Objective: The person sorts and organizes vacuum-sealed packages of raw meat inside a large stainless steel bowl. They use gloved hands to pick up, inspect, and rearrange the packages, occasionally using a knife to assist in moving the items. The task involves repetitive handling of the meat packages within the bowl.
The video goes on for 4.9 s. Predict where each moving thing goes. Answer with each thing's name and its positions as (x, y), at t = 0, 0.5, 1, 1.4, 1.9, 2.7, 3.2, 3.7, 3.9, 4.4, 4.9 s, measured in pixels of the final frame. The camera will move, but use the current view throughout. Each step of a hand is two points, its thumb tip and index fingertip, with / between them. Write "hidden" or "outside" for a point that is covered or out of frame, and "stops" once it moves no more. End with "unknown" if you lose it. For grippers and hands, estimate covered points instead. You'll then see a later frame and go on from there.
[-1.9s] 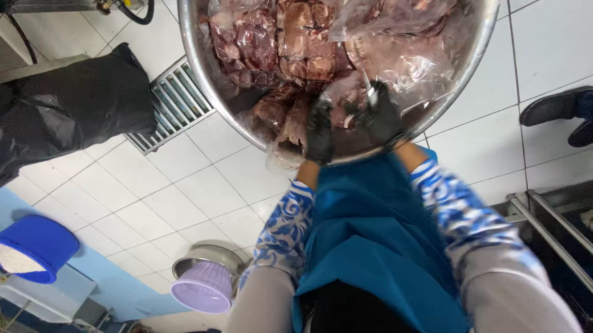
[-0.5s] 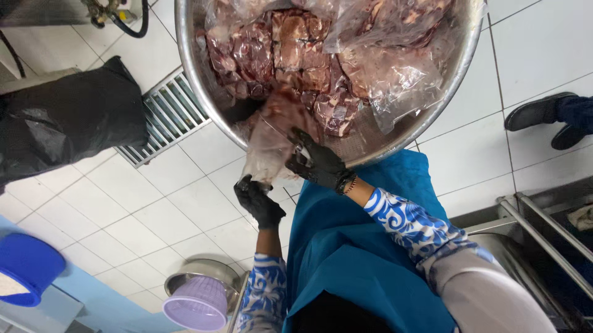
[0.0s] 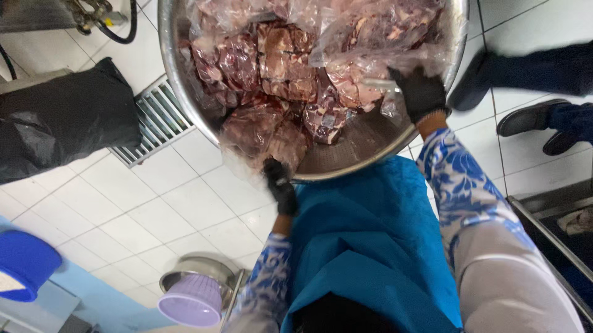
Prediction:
small steel knife: (380, 84) (381, 84) (383, 82) (362, 121) (359, 117) (355, 108) (336, 115) (324, 144) (375, 140) (309, 162) (393, 88)
small dark red meat package: (324, 113) (324, 104) (327, 111) (329, 154) (340, 154) (322, 125) (322, 122) (317, 133) (344, 137) (326, 142) (320, 129)
left hand: (281, 172)/(270, 161) (329, 122)/(333, 119) (329, 121)/(335, 118) (325, 166)/(332, 164) (310, 144)/(310, 136) (318, 138)/(317, 129) (319, 150)/(317, 146) (313, 142)/(297, 134) (320, 170)/(316, 164) (305, 191)/(298, 189) (310, 158)/(302, 155)
right hand: (406, 81)/(390, 67) (405, 77)/(392, 65) (403, 102)/(399, 71) (343, 139)/(338, 137) (360, 159)/(355, 146) (368, 124)/(365, 110) (319, 133)/(338, 118) (332, 154)/(332, 138) (372, 147)/(372, 129) (320, 174)/(320, 146) (418, 93)/(402, 69)

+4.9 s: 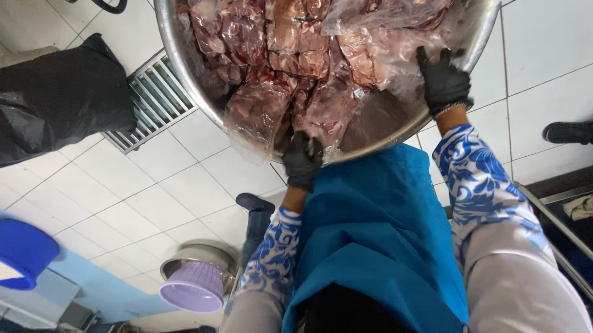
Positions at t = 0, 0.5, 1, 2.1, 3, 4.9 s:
small dark red meat package: (329, 111) (308, 115) (308, 115) hidden hidden hidden
pale pink meat package: (366, 58) (374, 64) (347, 111) (335, 125) (343, 99) (328, 116)
package of brownish meat chunks: (298, 37) (298, 37) (298, 37) (298, 37) (298, 37) (277, 48)
left hand: (317, 143)/(308, 139) (367, 52)/(349, 54) (347, 139)/(347, 139) (324, 108)/(331, 84) (313, 98)/(310, 85) (266, 75)/(275, 71)
right hand: (435, 73)/(419, 46) (433, 17)/(430, 7) (413, 33)/(421, 25) (371, 117)/(357, 110) (455, 39)/(455, 40) unknown

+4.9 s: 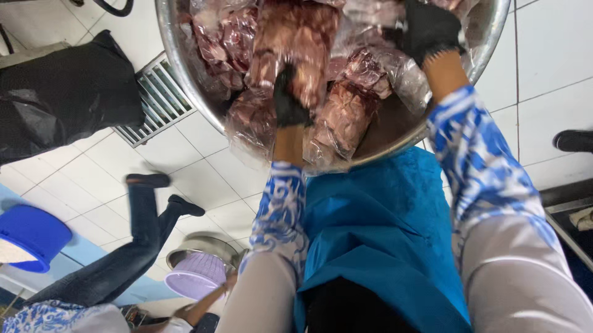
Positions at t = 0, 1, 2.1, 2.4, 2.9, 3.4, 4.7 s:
small steel knife: hidden (393, 70) (423, 69) (386, 105) (354, 135) (352, 135) (332, 96)
package of brownish meat chunks: (295, 51) (362, 96) (393, 89) (362, 107) (349, 131) (334, 101) (334, 101)
dark red marbled meat package: (235, 39) (235, 39) (235, 39) (235, 39) (235, 39) (235, 39) (273, 107)
left hand: (282, 77)/(291, 73) (319, 88)/(322, 78) (384, 136)/(381, 124) (359, 133)/(347, 113) (350, 180)/(344, 182) (284, 87)/(277, 76) (225, 91)/(214, 45)

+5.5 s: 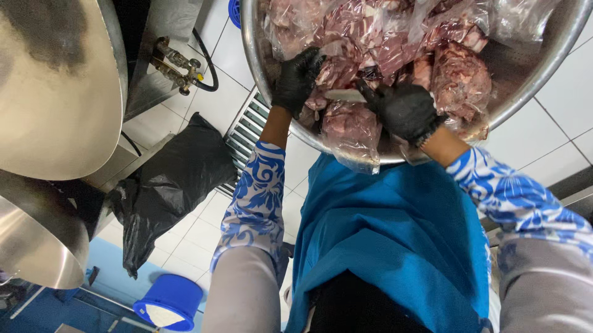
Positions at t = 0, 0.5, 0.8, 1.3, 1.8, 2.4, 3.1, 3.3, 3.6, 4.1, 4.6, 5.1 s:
small steel knife: (347, 95) (345, 94) (344, 93) (439, 105) (445, 111) (447, 92) (444, 84) (435, 102) (429, 110) (417, 126) (486, 28) (423, 121)
dark red marbled meat package: (330, 79) (333, 74) (339, 94) (414, 116) (423, 125) stops
pink marbled meat package: (357, 26) (357, 26) (357, 26) (357, 26) (357, 26) (356, 26) (394, 105) (395, 118) (420, 119) (385, 109) (402, 95) (389, 124)
left hand: (318, 62)/(319, 49) (320, 66)/(318, 55) (318, 114)/(314, 102) (382, 167)/(379, 157) (355, 72)/(350, 68) (344, 38)/(350, 38) (375, 157)/(354, 126) (375, 126)/(369, 116) (406, 126)/(396, 113) (379, 123)/(378, 110) (390, 127)/(390, 117) (401, 166)/(398, 158)
right hand: (378, 109)/(364, 83) (405, 64)/(418, 38) (338, 112)/(360, 83) (453, 116)/(453, 91) (461, 123)/(463, 99) (453, 111)/(453, 99) (423, 127)/(430, 119) (428, 135)/(425, 114) (447, 118)/(444, 95) (454, 127)/(432, 107) (485, 58)/(496, 27) (417, 134)/(416, 130)

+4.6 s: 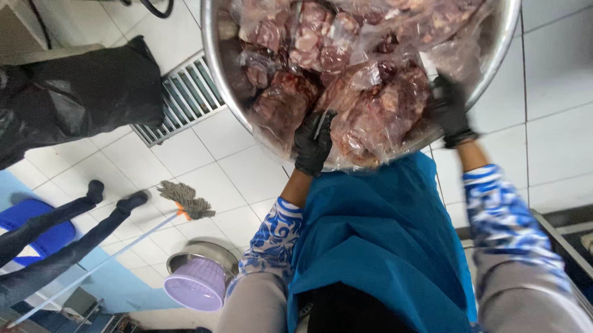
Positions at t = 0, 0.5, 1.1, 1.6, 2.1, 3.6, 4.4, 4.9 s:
small steel knife: (430, 72) (358, 130) (320, 153) (344, 120) (415, 103) (424, 85) stops
pink marbled meat package: (347, 94) (330, 119) (301, 132) (299, 120) (266, 112) stops
flat dark red meat package: (337, 51) (337, 51) (337, 51) (337, 51) (337, 51) (325, 83) (324, 97) (332, 94)
left hand: (329, 122)/(333, 113) (326, 161)/(326, 153) (271, 165)/(270, 169) (277, 152)/(257, 143) (304, 89)/(297, 76) (321, 105)/(322, 99) (299, 91)/(284, 90) (327, 46)/(296, 35)
right hand: (420, 96)/(437, 75) (350, 140)/(350, 136) (324, 160)/(328, 128) (356, 139)/(354, 118) (429, 118)/(438, 115) (435, 106)/(444, 95) stops

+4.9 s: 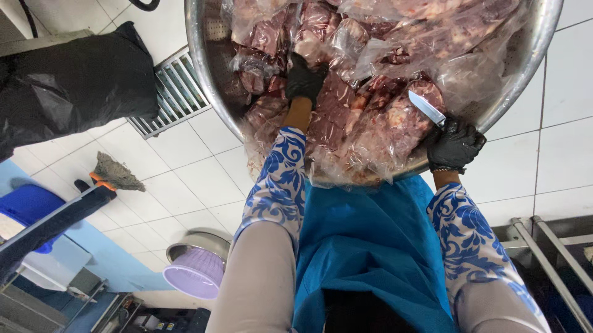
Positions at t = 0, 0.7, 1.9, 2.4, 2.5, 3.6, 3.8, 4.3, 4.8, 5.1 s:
small steel knife: (427, 108) (424, 109) hidden (330, 119) (323, 125) (309, 165) (327, 149) (335, 153) (390, 125) (412, 102)
flat dark red meat package: (334, 113) (313, 95) (301, 82) (312, 94) (311, 95) (347, 122) (354, 119) (354, 119) (354, 119) hidden
meat package with white fat: (315, 35) (315, 35) (315, 35) (315, 35) (315, 35) (315, 35) (315, 35) (332, 45) (286, 88) (334, 142)
left hand: (328, 65)/(295, 51) (294, 138)/(293, 120) (278, 106)/(280, 97) (294, 129)/(292, 121) (298, 134)/(297, 126) (326, 212)/(326, 208) (317, 209)/(322, 197) (331, 53)/(314, 44) (298, 128)/(290, 123) (329, 191)/(332, 178)
right hand: (440, 128)/(449, 118) (436, 128)/(442, 121) (330, 75)/(335, 63) (345, 121)/(358, 105) (349, 119)/(362, 101) (339, 165)/(332, 143) (348, 152)/(343, 134) (353, 164)/(348, 133) (376, 154)/(369, 135) (379, 143)/(376, 139)

